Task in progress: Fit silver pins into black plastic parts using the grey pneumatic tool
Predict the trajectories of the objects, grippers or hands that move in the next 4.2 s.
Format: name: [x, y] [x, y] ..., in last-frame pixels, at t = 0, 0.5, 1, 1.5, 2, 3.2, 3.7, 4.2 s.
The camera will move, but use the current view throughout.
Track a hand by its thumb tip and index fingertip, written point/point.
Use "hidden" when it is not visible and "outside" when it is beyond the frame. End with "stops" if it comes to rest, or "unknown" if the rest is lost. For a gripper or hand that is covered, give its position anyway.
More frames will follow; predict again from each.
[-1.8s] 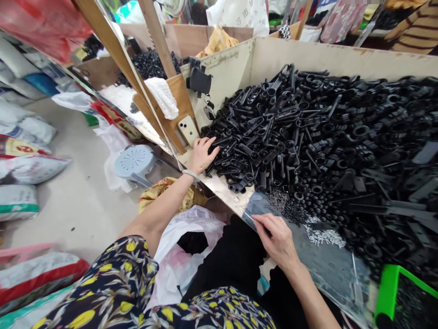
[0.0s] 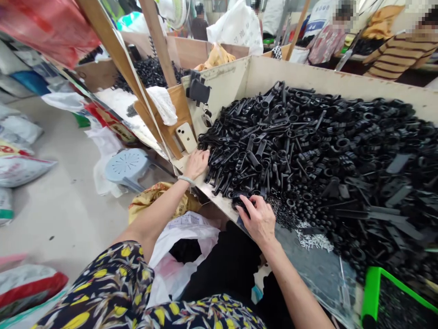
black plastic ring-ended part: [240, 202] [240, 202] [249, 213] [251, 209] [262, 242] hidden [273, 219] [275, 239]
left hand: [208, 152]/[210, 157] [211, 160]/[210, 157] [209, 175]/[209, 164] [246, 216]/[250, 211] [269, 236]/[268, 236] [273, 223]/[273, 224] [291, 229]/[282, 225] [295, 254]/[284, 243]
right hand: [241, 206]/[243, 196] [244, 205]/[245, 197] [253, 219]/[254, 208] [259, 214]/[258, 209] [262, 265]/[262, 252] [295, 251]/[283, 242] unknown

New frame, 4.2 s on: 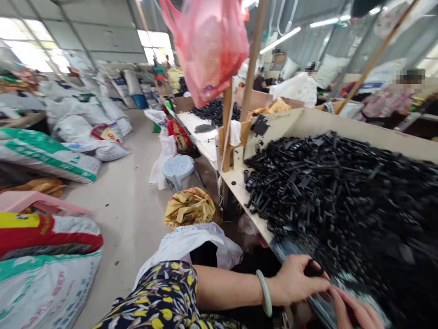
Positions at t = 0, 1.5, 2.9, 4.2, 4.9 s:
black plastic ring-ended part: [313, 269] [311, 277] [310, 282] [308, 280] [313, 291]
left hand: [337, 290]/[323, 278] [330, 293]/[325, 277] [326, 296]/[327, 278] [326, 295]/[315, 265] [319, 311]/[321, 296]
right hand: [329, 296]/[326, 279] [329, 301]/[324, 296] [332, 302]/[329, 302] [325, 303]/[324, 297] [324, 304]/[319, 297]

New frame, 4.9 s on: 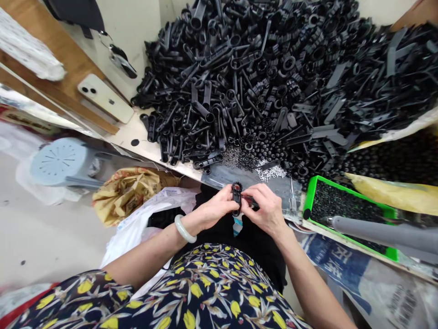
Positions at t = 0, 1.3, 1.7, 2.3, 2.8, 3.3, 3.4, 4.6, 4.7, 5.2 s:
black plastic ring-ended part: [237, 196] [238, 194] [236, 193] [236, 191] [230, 195] [234, 184] [234, 184] [241, 191] [239, 190] [234, 185]
flat black plastic lever: hidden hidden hidden hidden hidden [283, 159] [282, 158] [254, 204] [254, 204] [241, 198]
left hand: [241, 209]/[242, 196] [242, 207]/[240, 198] [240, 206]/[239, 197] [237, 206]/[236, 197] [240, 202]/[240, 191] [244, 185]/[241, 179] [243, 189]/[242, 178] [253, 194]/[252, 192] [251, 192]/[250, 191] [246, 187]/[249, 186]
right hand: [246, 199]/[242, 197] [243, 198]/[243, 197] [242, 197]/[241, 197] [247, 198]/[242, 201] [248, 198]/[240, 197] [280, 165]/[277, 158] [281, 165]/[280, 157] [244, 207]/[252, 205] [243, 207]/[253, 205] [236, 203]/[238, 192]

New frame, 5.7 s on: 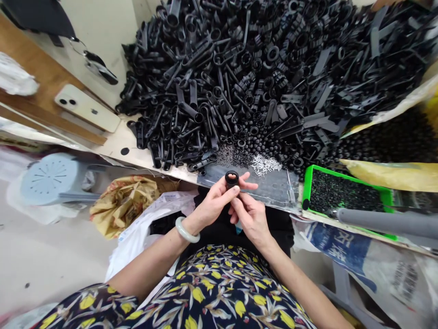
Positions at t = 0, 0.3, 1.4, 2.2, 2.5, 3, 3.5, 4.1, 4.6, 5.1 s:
black plastic ring-ended part: [232, 186] [237, 187] [236, 190] [242, 181] [240, 180] [247, 181] [244, 185] [245, 185] stops
left hand: [241, 188]/[247, 177] [244, 194]/[252, 182] [238, 199]/[241, 195] [241, 157]/[243, 154] [258, 140]/[260, 142] [263, 166]/[258, 160] [252, 183]/[253, 181] [252, 183]/[254, 181] [256, 183]/[258, 182] [257, 185]/[257, 182]
right hand: [232, 199]/[230, 205] [235, 200]/[231, 204] [228, 192]/[223, 180] [246, 182]/[248, 180] [246, 182]/[248, 180] [245, 181]/[248, 178] [303, 162]/[301, 157] [276, 172]/[275, 173] [264, 175]/[265, 178] [264, 174]/[265, 179]

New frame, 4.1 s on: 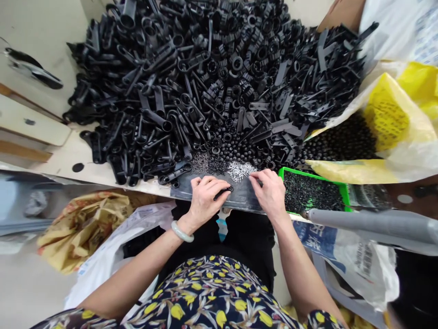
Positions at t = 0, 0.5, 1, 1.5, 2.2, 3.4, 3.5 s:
grey pneumatic tool: [368, 224] [368, 224] [368, 224] [368, 224] [368, 224] [300, 190] [284, 186]
small silver pin: hidden hidden hidden [239, 180] [233, 186] hidden hidden
right hand: [251, 176]/[250, 178] [240, 181]/[242, 183] [240, 179]/[242, 184] [242, 181]/[243, 182] [237, 188]/[233, 187] [276, 176]/[278, 165] [264, 173]/[267, 163]

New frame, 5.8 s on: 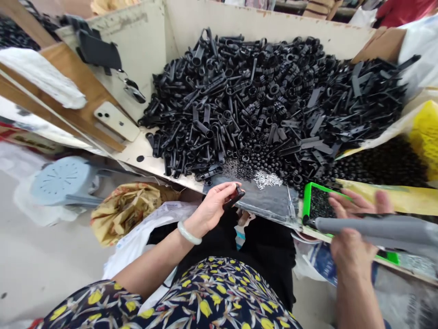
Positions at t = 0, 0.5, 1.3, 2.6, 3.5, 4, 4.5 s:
grey pneumatic tool: [376, 229] [343, 234] stops
black plastic ring-ended part: [211, 172] [211, 172] [211, 170] [230, 209] [229, 208] [231, 181] [231, 182]
left hand: [237, 185]/[240, 185] [170, 239]/[172, 237] [215, 174]/[210, 175] [241, 214]/[243, 206] [238, 213]/[241, 209] [228, 185]/[230, 182] [228, 186]/[228, 183]
right hand: [340, 225]/[378, 192] [285, 210]/[289, 201] [234, 178]/[234, 180] [238, 208]/[233, 196] [236, 210]/[229, 196] [244, 179]/[243, 180] [244, 183]/[242, 184]

